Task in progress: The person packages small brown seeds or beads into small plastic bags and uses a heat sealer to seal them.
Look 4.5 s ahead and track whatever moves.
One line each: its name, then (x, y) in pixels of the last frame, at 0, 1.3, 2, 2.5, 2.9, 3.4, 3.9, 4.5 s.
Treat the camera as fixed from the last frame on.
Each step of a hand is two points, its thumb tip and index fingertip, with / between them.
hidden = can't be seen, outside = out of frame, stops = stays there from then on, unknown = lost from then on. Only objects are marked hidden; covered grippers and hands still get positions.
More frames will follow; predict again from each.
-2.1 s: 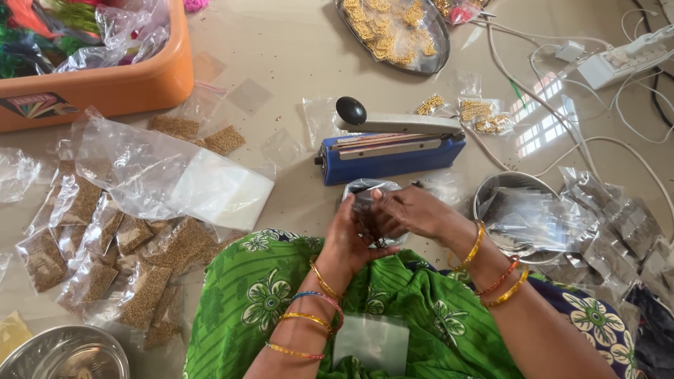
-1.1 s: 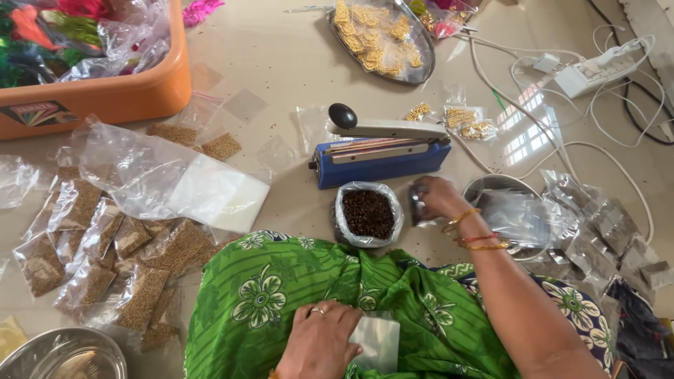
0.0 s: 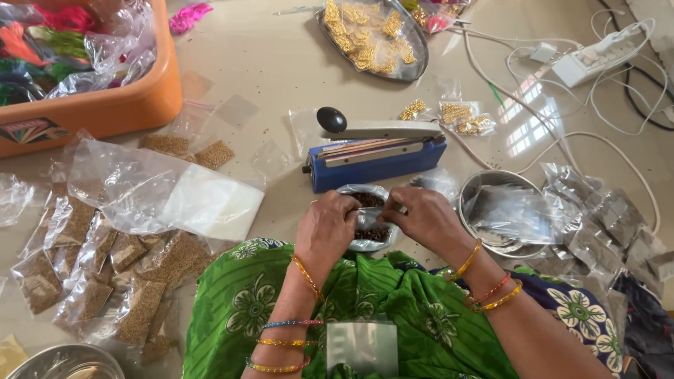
small clear plastic pouch: (368, 218) (314, 204) (318, 201) (324, 201) (325, 201) (329, 210) (353, 216) (348, 211)
left hand: (358, 212)/(360, 207) (285, 189)/(305, 197) (285, 189)/(308, 192) (289, 188)/(313, 191) (290, 188)/(312, 192) (297, 193)/(317, 202) (326, 202)/(355, 215) (312, 204)/(342, 213)
right hand: (383, 216)/(390, 210) (378, 240)/(382, 220) (368, 223)/(370, 207) (355, 231)/(353, 206) (356, 237)/(355, 213) (373, 210)/(372, 203) (364, 200)/(362, 217) (376, 215)/(373, 209)

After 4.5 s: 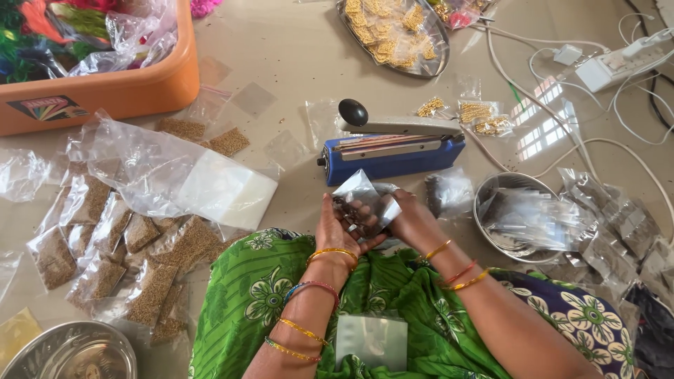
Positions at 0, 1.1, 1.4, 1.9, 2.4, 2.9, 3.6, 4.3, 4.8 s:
small clear plastic pouch: (363, 203) (417, 186) (442, 197) (445, 194) (447, 189) (451, 179) stops
small clear plastic pouch: (372, 342) (372, 342) (372, 342) (374, 343) (390, 208) (387, 199) (378, 197) (327, 174) (331, 174)
left hand: (325, 195)/(355, 206) (365, 197)/(387, 212) (385, 311)/(368, 306) (362, 328)/(356, 324) (379, 201)/(372, 198) (372, 199)/(375, 194) (380, 171)/(368, 168) (296, 160)/(320, 169) (297, 161)/(323, 167)
right hand: (388, 209)/(386, 204) (424, 174)/(419, 162) (435, 187)/(431, 180) (441, 191)/(434, 178) (410, 217)/(401, 173) (402, 193)/(410, 189) (373, 236)/(382, 192) (411, 197)/(415, 187) (363, 230)/(355, 198)

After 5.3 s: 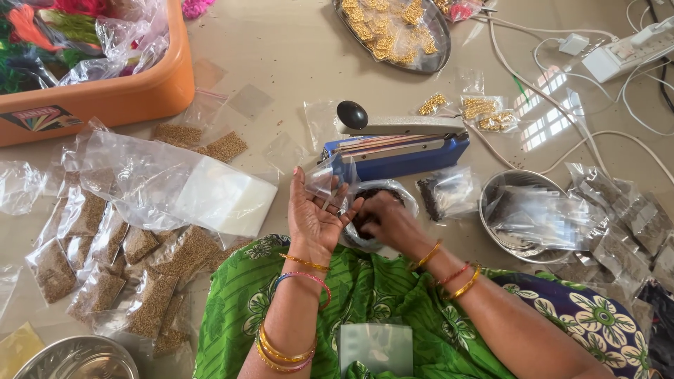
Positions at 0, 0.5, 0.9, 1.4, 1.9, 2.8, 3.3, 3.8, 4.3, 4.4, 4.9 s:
small clear plastic pouch: (332, 182) (334, 186) (367, 206) (378, 209) (417, 188) (446, 191) stops
small clear plastic pouch: (376, 348) (376, 348) (376, 348) (376, 348) (376, 348) (377, 350) (373, 244) (382, 206) (378, 198) (376, 202) (313, 187)
left hand: (296, 170)/(323, 175) (297, 173)/(325, 178) (332, 184)/(351, 199) (350, 195)/(385, 199) (357, 192)/(377, 207) (361, 346)/(355, 333) (358, 241)/(355, 241) (364, 200)/(363, 201) (391, 196)/(381, 194) (376, 179)/(345, 158) (274, 171)/(297, 175)
right hand: (365, 230)/(364, 215) (379, 219)/(378, 209) (392, 195)/(391, 188) (388, 180)/(373, 196) (418, 176)/(413, 168) (452, 177)/(454, 168) (388, 262)/(376, 236) (403, 209)/(410, 198) (379, 247)/(382, 214) (368, 247)/(371, 195) (367, 211)/(366, 197)

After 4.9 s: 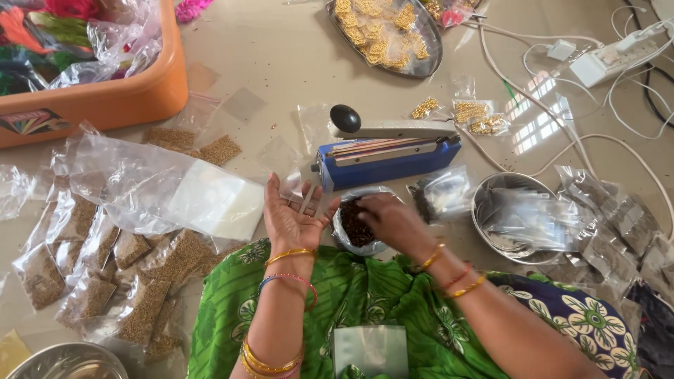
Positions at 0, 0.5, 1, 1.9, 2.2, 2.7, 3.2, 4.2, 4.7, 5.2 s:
small clear plastic pouch: (310, 192) (310, 191) (314, 186) (320, 182) (316, 183) (323, 191) (365, 214) (352, 196) (373, 213) (376, 214)
left hand: (271, 177)/(294, 180) (277, 177)/(299, 180) (276, 176)/(305, 178) (282, 172)/(311, 175) (278, 174)/(309, 176) (284, 176)/(313, 182) (335, 187)/(359, 204) (322, 181)/(347, 192) (347, 188)/(377, 201) (354, 191)/(385, 200)
right hand: (363, 215)/(362, 201) (368, 215)/(372, 197) (374, 221)/(373, 194) (357, 233)/(358, 199) (363, 235)/(356, 219) (370, 224)/(368, 215) (374, 206)/(372, 197) (401, 184)/(394, 177) (394, 177)/(378, 212) (388, 184)/(380, 218)

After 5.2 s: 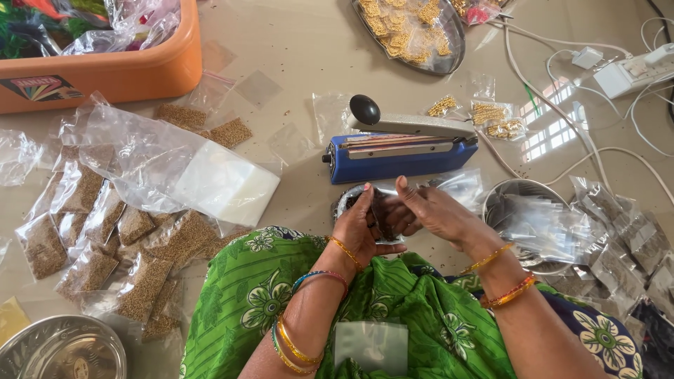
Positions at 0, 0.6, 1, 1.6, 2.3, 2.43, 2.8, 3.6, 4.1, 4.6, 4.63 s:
small clear plastic pouch: (388, 210) (383, 201) (395, 204) (394, 202) (423, 184) (441, 194) (443, 202) (460, 191) stops
small clear plastic pouch: (371, 346) (371, 346) (371, 346) (371, 346) (371, 346) (371, 346) (374, 360) (387, 324) (381, 261) (395, 195) (392, 200)
left hand: (366, 184)/(396, 196) (363, 189)/(376, 192) (380, 196)/(386, 201) (382, 197)/(390, 202) (386, 203)/(380, 198) (387, 251)/(374, 246) (360, 360)/(355, 330) (387, 302)/(360, 296) (369, 267)/(364, 270) (378, 190)/(373, 195) (375, 191)/(369, 197)
right hand: (404, 180)/(390, 214) (430, 168)/(410, 195) (410, 178)/(399, 209) (414, 171)/(399, 194) (426, 181)/(431, 178) (447, 185)/(449, 184) (451, 182)/(455, 183) (408, 289)/(396, 271) (401, 275)/(389, 260) (414, 198)/(422, 191) (411, 202)/(417, 194)

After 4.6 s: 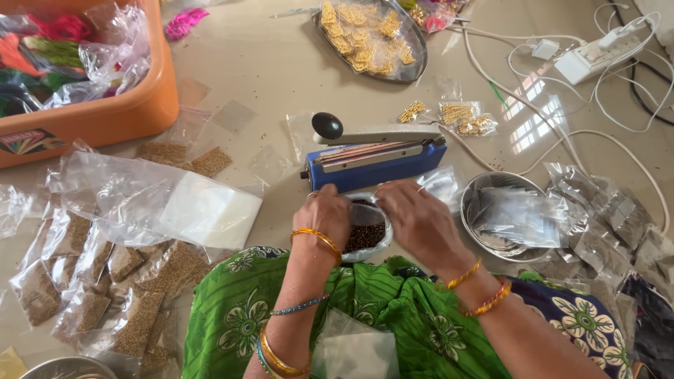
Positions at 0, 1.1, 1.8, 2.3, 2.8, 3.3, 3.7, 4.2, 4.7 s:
small clear plastic pouch: (364, 211) (310, 193) (313, 191) (313, 188) (313, 190) (316, 194) (359, 215) (369, 222) (348, 206)
left hand: (348, 204)/(345, 210) (276, 177)/(298, 184) (274, 180)/(303, 182) (276, 180)/(302, 181) (276, 180)/(303, 182) (280, 182)/(304, 192) (330, 193)/(351, 208) (346, 202)/(369, 218) (307, 193)/(337, 200)
right hand: (379, 211)/(383, 203) (385, 209)/(395, 199) (353, 244)/(356, 212) (351, 225)/(351, 208) (362, 235)/(362, 223) (370, 207)/(367, 207) (384, 200)/(379, 194) (373, 218)/(363, 218) (388, 203)/(385, 197)

